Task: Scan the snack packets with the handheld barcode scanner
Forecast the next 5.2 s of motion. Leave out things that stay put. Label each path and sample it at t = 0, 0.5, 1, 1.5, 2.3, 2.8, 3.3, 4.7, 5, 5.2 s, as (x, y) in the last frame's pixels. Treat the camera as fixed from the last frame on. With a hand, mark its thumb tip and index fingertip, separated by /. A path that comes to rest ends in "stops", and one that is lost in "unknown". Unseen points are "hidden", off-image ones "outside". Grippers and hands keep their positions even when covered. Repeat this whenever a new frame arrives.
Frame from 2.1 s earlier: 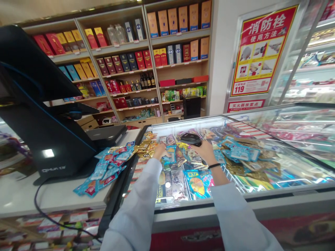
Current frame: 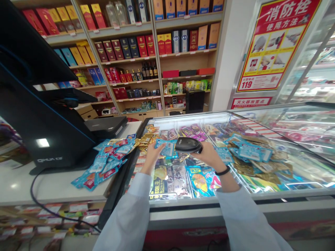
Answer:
black handheld barcode scanner: (188, 145) (189, 145) (189, 144) (212, 138) (245, 140) (233, 136) (189, 133) (184, 143) stops
blue snack packet: (166, 148) (165, 148) (165, 148) (195, 146) (233, 152) hidden hidden hidden hidden hidden
gold snack packet: hidden hidden hidden hidden hidden hidden (155, 146) hidden (150, 140) (155, 140)
left hand: (166, 143)/(163, 144) (164, 144)/(161, 145) (165, 145)/(162, 145) (196, 142)/(193, 142) (237, 157)/(226, 151) (211, 144)/(208, 141) (163, 152)/(165, 148) unknown
right hand: (189, 152)/(190, 149) (190, 153)/(190, 150) (191, 151)/(192, 149) (212, 146)/(213, 146) (242, 147)/(246, 154) (230, 143)/(235, 146) (188, 142)/(190, 138) (184, 150)/(186, 146) stops

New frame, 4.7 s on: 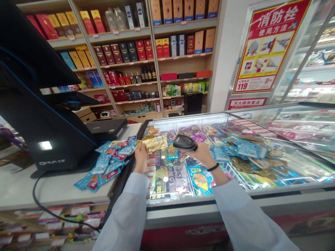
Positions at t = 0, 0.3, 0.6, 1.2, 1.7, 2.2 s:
gold snack packet: hidden (151, 141) (156, 141) (162, 142) stops

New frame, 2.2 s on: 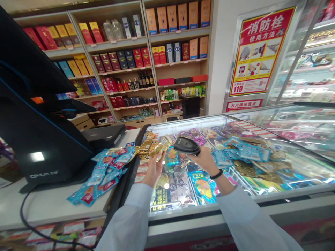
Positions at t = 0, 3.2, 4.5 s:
black handheld barcode scanner: (187, 146) (233, 139) (184, 149)
gold snack packet: (161, 146) hidden (254, 160)
left hand: (161, 153)/(157, 148) (159, 147)/(155, 140) (146, 147)/(148, 147)
right hand: (187, 153)/(187, 149) (229, 148)/(237, 150) (184, 156)/(187, 152)

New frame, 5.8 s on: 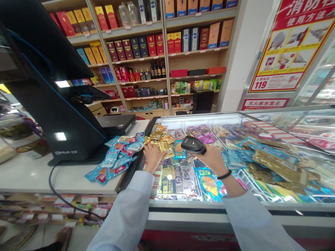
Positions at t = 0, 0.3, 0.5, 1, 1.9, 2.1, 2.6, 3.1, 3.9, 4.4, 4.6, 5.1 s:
black handheld barcode scanner: (194, 145) (194, 145) (194, 145) (194, 144) (193, 147) (193, 147) (193, 148) (191, 146) (252, 135) (305, 147) stops
gold snack packet: (163, 145) (164, 145) (171, 145) (172, 139) (166, 135) (166, 135) (166, 135) (166, 136) (218, 140) (254, 146) stops
left hand: (165, 151)/(158, 149) (166, 151)/(159, 148) (169, 153)/(164, 150) (168, 145)/(163, 147) (163, 141)/(159, 145) (162, 141)/(159, 145) (162, 140)/(158, 144) (162, 142)/(159, 144) (217, 137)/(215, 139) (254, 146)/(244, 146) (257, 147)/(242, 147) (252, 136)/(246, 138)
right hand: (194, 152)/(198, 149) (193, 152)/(197, 148) (194, 152)/(198, 149) (194, 151)/(197, 147) (194, 154)/(195, 149) (194, 154)/(196, 150) (194, 155)/(196, 152) (193, 153)/(195, 149) (252, 143)/(257, 142) (303, 156)/(310, 158) (301, 158)/(307, 161) (298, 155)/(307, 159)

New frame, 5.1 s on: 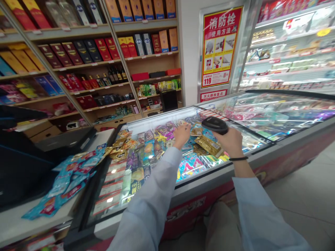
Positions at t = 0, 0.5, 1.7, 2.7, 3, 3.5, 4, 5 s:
black handheld barcode scanner: (215, 125) (178, 127) (145, 148) (146, 147) (146, 147) (147, 146) (145, 151) (143, 152)
right hand: (212, 131)/(219, 132) (176, 134)/(183, 131) (148, 153)/(152, 149) (148, 152)/(152, 148) (147, 152)/(150, 149) (149, 151)/(150, 147) (147, 156)/(149, 151) (147, 156)/(148, 153)

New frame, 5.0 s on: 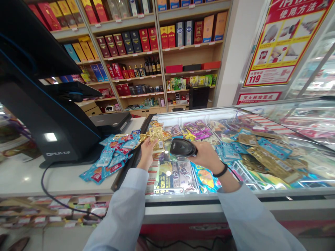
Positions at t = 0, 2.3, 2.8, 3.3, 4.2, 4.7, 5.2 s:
black handheld barcode scanner: (183, 148) (270, 150) (258, 143) (245, 137) (189, 146) stops
gold snack packet: (157, 137) (240, 146) hidden hidden hidden hidden hidden
gold snack packet: hidden (152, 150) (152, 150) (152, 150) (153, 150) (154, 150) (154, 141)
left hand: (158, 139)/(156, 136) (244, 147)/(241, 148) (228, 134)/(233, 136) (150, 121)/(154, 120) unknown
right hand: (187, 154)/(188, 150) (271, 158)/(276, 157) unknown

